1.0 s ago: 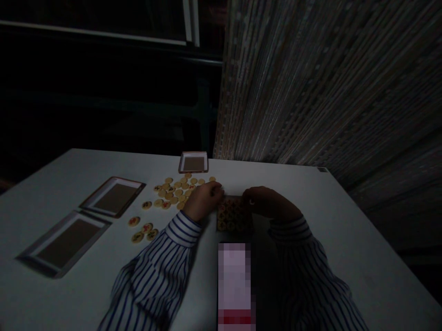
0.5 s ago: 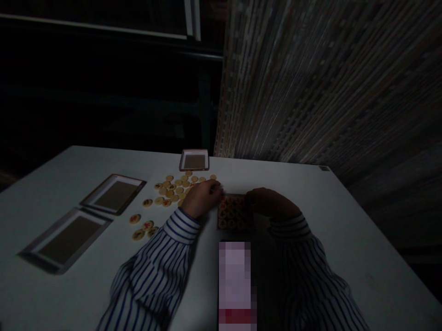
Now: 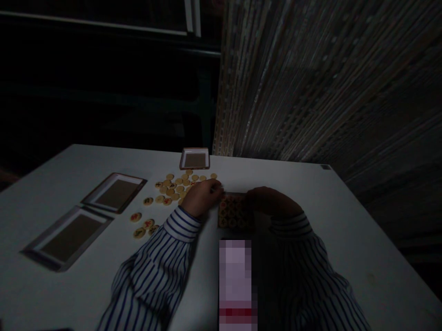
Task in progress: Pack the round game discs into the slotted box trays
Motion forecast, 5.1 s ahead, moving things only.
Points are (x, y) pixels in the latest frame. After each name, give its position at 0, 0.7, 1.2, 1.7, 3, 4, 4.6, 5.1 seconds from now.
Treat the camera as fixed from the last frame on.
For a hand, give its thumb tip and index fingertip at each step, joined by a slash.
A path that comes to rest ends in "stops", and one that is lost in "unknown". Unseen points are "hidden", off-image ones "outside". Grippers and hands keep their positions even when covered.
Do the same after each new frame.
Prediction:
left hand: (222, 189)/(223, 187) (222, 190)/(222, 188) (222, 189)/(221, 188) (222, 189)/(221, 188) (225, 187)/(225, 184) (209, 212)/(211, 202) (212, 247)/(216, 241) (214, 243)/(216, 243)

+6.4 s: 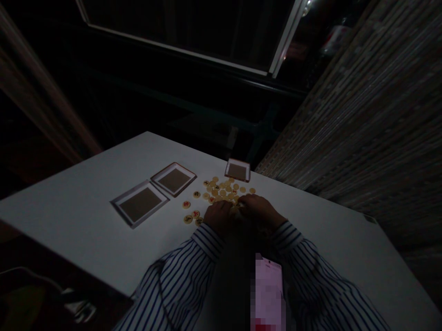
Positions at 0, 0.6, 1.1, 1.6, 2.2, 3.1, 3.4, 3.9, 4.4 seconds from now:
round wooden game disc: hidden hidden (239, 204) (254, 205) (280, 205) (286, 208) (282, 206) stops
left hand: (233, 215)/(233, 206) (232, 213)/(233, 206) (234, 213)/(234, 208) (235, 214)/(237, 209) (239, 209)/(240, 204) (279, 208)/(278, 209) stops
right hand: (242, 209)/(240, 204) (240, 208)/(236, 203) (241, 207)/(240, 203) (255, 210)/(254, 202) (279, 210)/(276, 199) (282, 212)/(281, 205) (282, 213)/(278, 206) stops

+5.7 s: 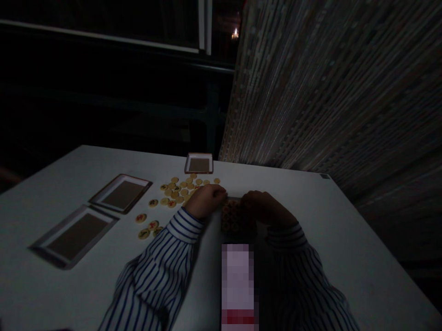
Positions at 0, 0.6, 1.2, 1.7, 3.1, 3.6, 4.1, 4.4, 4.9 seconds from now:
left hand: (226, 194)/(227, 195) (225, 194)/(226, 196) (225, 194)/(225, 194) (225, 195)/(225, 195) (225, 195)/(225, 195) (224, 194)/(224, 194) (225, 194)/(224, 193) (227, 192)/(228, 190) (217, 185)/(219, 183)

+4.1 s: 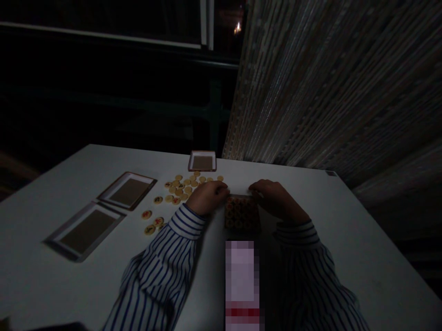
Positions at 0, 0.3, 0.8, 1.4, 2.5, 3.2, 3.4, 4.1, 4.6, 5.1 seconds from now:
round wooden game disc: hidden hidden hidden hidden hidden hidden hidden (182, 180) (185, 178) (200, 177)
left hand: (228, 191)/(228, 190) (230, 189)/(231, 187) (221, 182)/(223, 180) (166, 179)/(170, 178) (162, 189)/(168, 184) (162, 190)/(168, 184) (162, 189)/(168, 184) (162, 189)/(168, 184) (165, 184)/(170, 180) (189, 175)/(193, 172)
right hand: (254, 193)/(249, 191) (253, 191)/(248, 187) (252, 191)/(247, 186) (232, 185)/(229, 183) (185, 184)/(185, 183) (181, 188)/(182, 184) (180, 186)/(183, 184) (183, 183)/(184, 180) (187, 184)/(183, 175) (201, 184)/(198, 174)

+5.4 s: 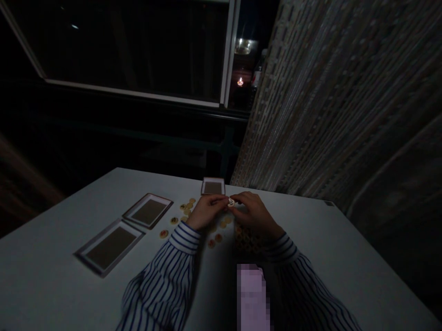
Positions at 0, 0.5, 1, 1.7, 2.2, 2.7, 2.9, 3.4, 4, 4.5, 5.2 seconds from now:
round wooden game disc: (231, 201) (238, 204) (242, 207) (242, 207) (242, 205) (242, 204) (240, 205) (241, 207) (242, 208) (240, 207) (242, 211)
left hand: (230, 200)/(232, 199) (238, 201)/(240, 201) (241, 205)/(243, 205) (241, 212)/(241, 205) (240, 207)/(239, 203) (243, 207)/(242, 203) (243, 207)/(240, 204) (241, 206)/(242, 205) (241, 205)/(241, 205) (240, 204)/(240, 204) (240, 209)/(242, 211)
right hand: (231, 208)/(229, 199) (249, 208)/(246, 201) (247, 207)/(244, 205) (247, 206)/(245, 205) (247, 207)/(245, 204) (247, 209)/(243, 203) (246, 210)/(241, 204) (244, 213)/(240, 207) (242, 212)/(240, 206) (241, 212)/(238, 204) (243, 217)/(242, 211)

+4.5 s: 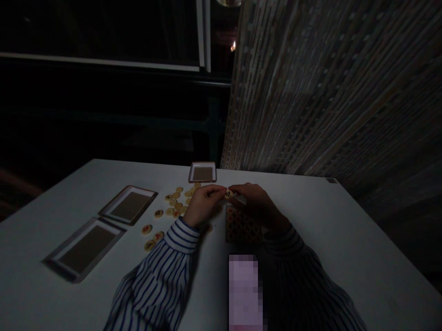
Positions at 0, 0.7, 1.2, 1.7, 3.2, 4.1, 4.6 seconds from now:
round wooden game disc: (229, 194) (231, 199) (239, 202) hidden hidden hidden hidden
left hand: (228, 191)/(228, 191) (229, 197)/(232, 198) (225, 199)/(228, 198) stops
right hand: (230, 200)/(227, 191) (233, 205)/(232, 199) (241, 209)/(239, 202) (241, 214)/(243, 212) (241, 216)/(241, 214) (246, 211)/(244, 210) (254, 199)/(251, 201)

